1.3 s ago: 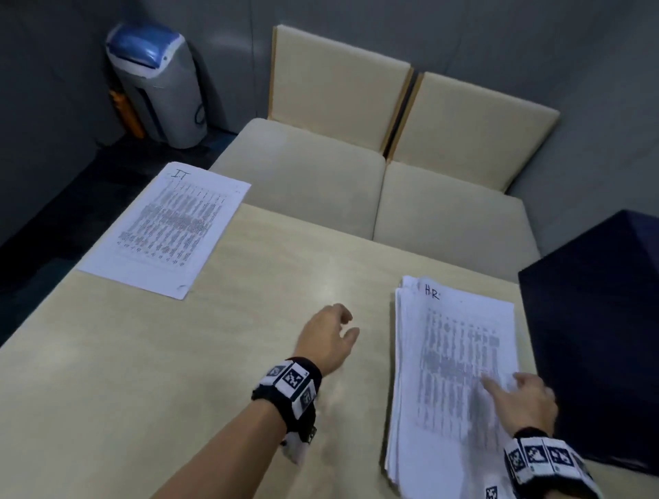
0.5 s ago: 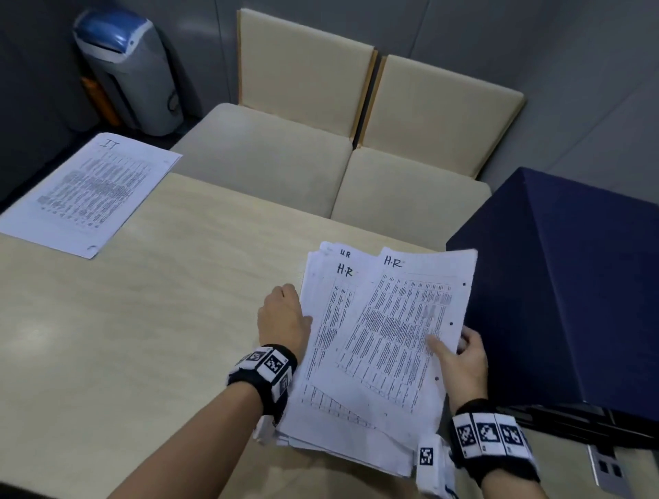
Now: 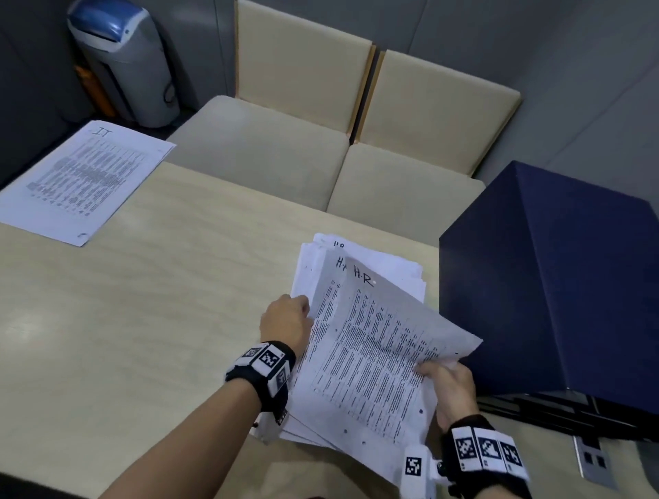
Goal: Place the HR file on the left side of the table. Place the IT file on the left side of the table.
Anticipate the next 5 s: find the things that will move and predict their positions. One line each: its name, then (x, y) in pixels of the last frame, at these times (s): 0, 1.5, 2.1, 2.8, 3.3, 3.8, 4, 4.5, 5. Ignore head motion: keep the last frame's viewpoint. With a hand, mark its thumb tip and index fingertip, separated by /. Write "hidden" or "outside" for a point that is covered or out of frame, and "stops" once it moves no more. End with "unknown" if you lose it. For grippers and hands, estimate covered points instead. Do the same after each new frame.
bunch of printed sheets marked HR: (376, 360) (378, 377) (375, 314) (352, 242) (41, 333) outside outside outside outside
bunch of printed sheets marked IT: hidden hidden hidden hidden (316, 305) (316, 305) (316, 305) (316, 305) (342, 341)
left hand: (306, 317)/(302, 321) (320, 320)/(304, 304) (337, 301)/(335, 295) (268, 272)/(263, 281) outside outside outside (115, 283)/(109, 270) (286, 317)/(282, 314)
right hand: (419, 372)/(418, 363) (406, 345)/(407, 342) (420, 319)/(430, 303) (374, 300)/(378, 288) (229, 322)/(250, 304) (231, 335)/(251, 309) (225, 332)/(248, 312) (285, 308)/(299, 295) (378, 338)/(408, 338)

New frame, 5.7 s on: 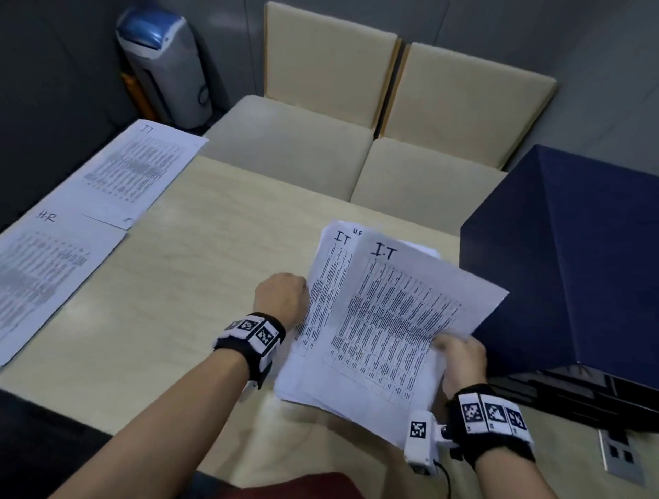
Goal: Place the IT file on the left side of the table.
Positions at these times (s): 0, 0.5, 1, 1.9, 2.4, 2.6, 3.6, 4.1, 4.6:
bunch of printed sheets marked IT: (396, 334) (389, 342) (378, 356) (378, 330) (382, 329) (377, 329) (362, 331) (360, 322) (386, 343)
left hand: (304, 281)/(297, 297) (321, 305)/(330, 303) (328, 307)/(319, 302) (325, 287)/(307, 278) (364, 268)/(362, 291) (363, 270)/(359, 290) (303, 280)/(319, 273) (308, 263)/(299, 273) (305, 270)/(310, 264)
right hand: (436, 345)/(436, 336) (429, 334)/(434, 326) (435, 340)/(433, 335) (424, 340)/(428, 314) (423, 327)/(424, 317) (414, 326)/(416, 312) (415, 326)/(416, 311) (418, 318)/(416, 302) (448, 340)/(442, 331)

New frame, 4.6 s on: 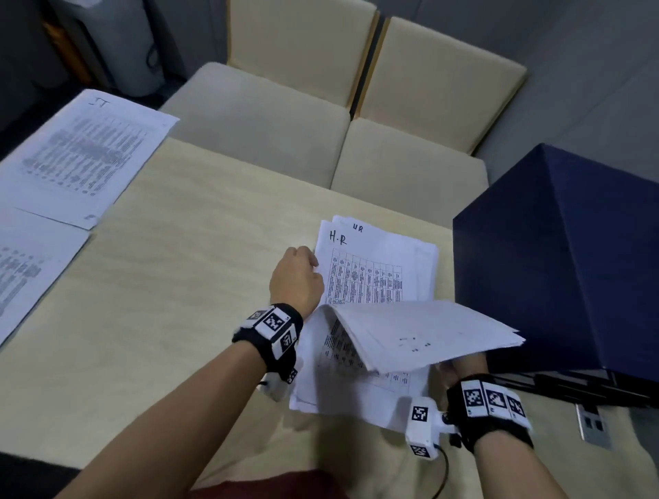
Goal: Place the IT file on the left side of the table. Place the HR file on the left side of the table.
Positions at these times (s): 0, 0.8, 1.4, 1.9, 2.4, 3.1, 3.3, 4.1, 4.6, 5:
bunch of printed sheets marked IT: (396, 345) (440, 222) (268, 225) (77, 143) (105, 159) (85, 154) stops
bunch of printed sheets marked HR: (366, 278) (366, 278) (366, 278) (366, 278) (366, 278) (366, 278) (361, 319) (405, 319) (392, 328) (399, 336)
left hand: (312, 273)/(316, 267) (380, 232)/(356, 217) (186, 258)/(194, 263) outside (52, 162)/(3, 146) (303, 280)/(296, 278) (317, 287)/(308, 288) (345, 298)/(323, 293) (323, 319)/(331, 301) (319, 317)/(325, 301)
right hand: (456, 338)/(453, 331) (459, 265)/(478, 243) (330, 243)/(322, 246) (258, 296)/(259, 298) (259, 293)/(255, 295) (377, 301)/(408, 296) (394, 319)/(427, 315) (457, 328)/(445, 334) (427, 326)/(450, 309) (452, 330)/(451, 320)

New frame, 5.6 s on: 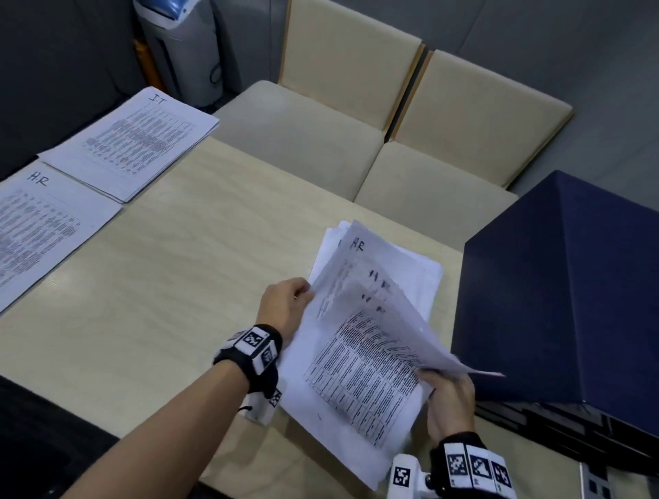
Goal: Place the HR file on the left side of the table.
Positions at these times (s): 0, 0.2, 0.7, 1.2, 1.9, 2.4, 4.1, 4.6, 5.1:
bunch of printed sheets marked HR: (366, 360) (361, 350) (363, 332) (360, 340) (360, 362) (362, 354) (382, 351) (428, 300) (391, 231)
left hand: (312, 290)/(308, 302) (304, 284)/(296, 290) (313, 282)/(313, 280) (312, 273)/(320, 261) (314, 287)/(304, 290) (305, 300)/(333, 298) (406, 95)/(394, 98) (426, 113)/(418, 115) (333, 149)/(341, 168)
right hand: (417, 375)/(423, 361) (417, 362)/(420, 346) (403, 330)/(405, 311) (412, 336)/(411, 315) (411, 350)/(412, 336) (422, 325)/(416, 318) (429, 329)/(432, 317) unknown

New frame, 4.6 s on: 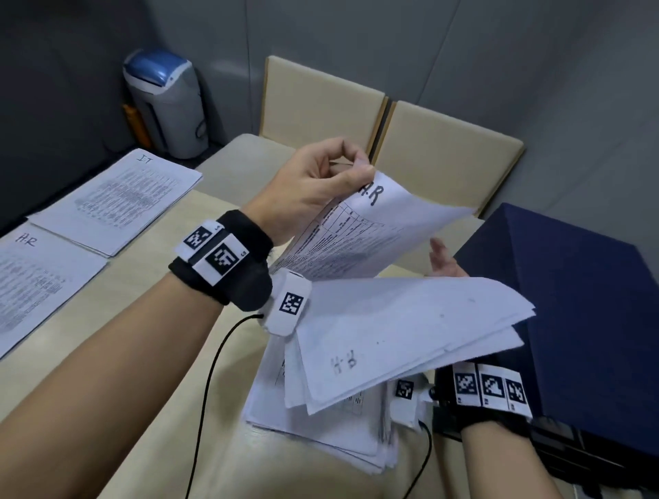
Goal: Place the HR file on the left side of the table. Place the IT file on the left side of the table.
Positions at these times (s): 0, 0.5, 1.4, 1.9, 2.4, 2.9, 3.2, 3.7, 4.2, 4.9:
bunch of printed sheets marked HR: (396, 329) (364, 267) (345, 278) (178, 241) outside (2, 304) stops
bunch of printed sheets marked IT: (324, 420) (324, 420) (324, 420) (324, 420) (324, 420) (324, 420) (324, 420) (326, 352) (333, 380) (317, 367)
left hand: (368, 172)/(361, 174) (298, 202)/(308, 216) (288, 266)/(292, 264) (95, 242)/(104, 236) outside (55, 260)/(54, 252) (242, 297)/(242, 293) (291, 322)/(284, 313) (287, 329)/(266, 325) (292, 313)/(271, 314)

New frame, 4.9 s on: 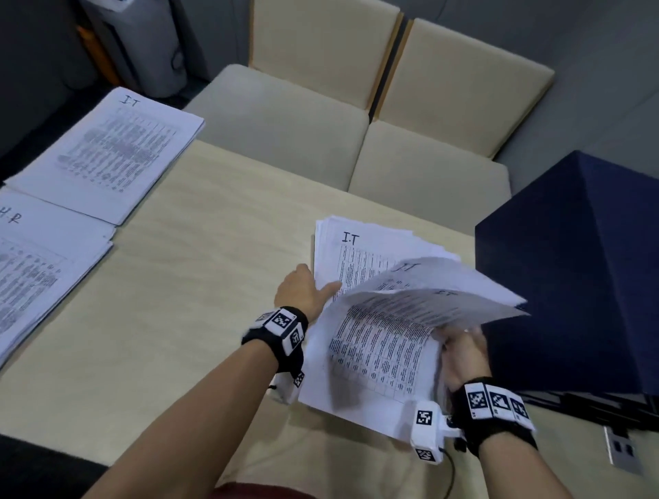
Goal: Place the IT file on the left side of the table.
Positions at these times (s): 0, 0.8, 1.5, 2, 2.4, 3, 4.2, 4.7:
bunch of printed sheets marked IT: (381, 345) (380, 347) (383, 337) (383, 337) (380, 339) (381, 311) (387, 318) (387, 322)
left hand: (334, 282)/(309, 282) (306, 275)/(302, 281) (325, 262)/(301, 281) (319, 280)/(306, 275) (316, 267)/(303, 283) (334, 265)/(310, 267) (326, 259)/(310, 269) (318, 270)/(305, 274)
right hand: (437, 336)/(443, 317) (433, 333)/(442, 322) (439, 328)/(444, 318) (434, 323)/(437, 308) (436, 325)/(438, 311) (427, 316)/(431, 308) (437, 324)/(440, 314) (437, 323)/(442, 310)

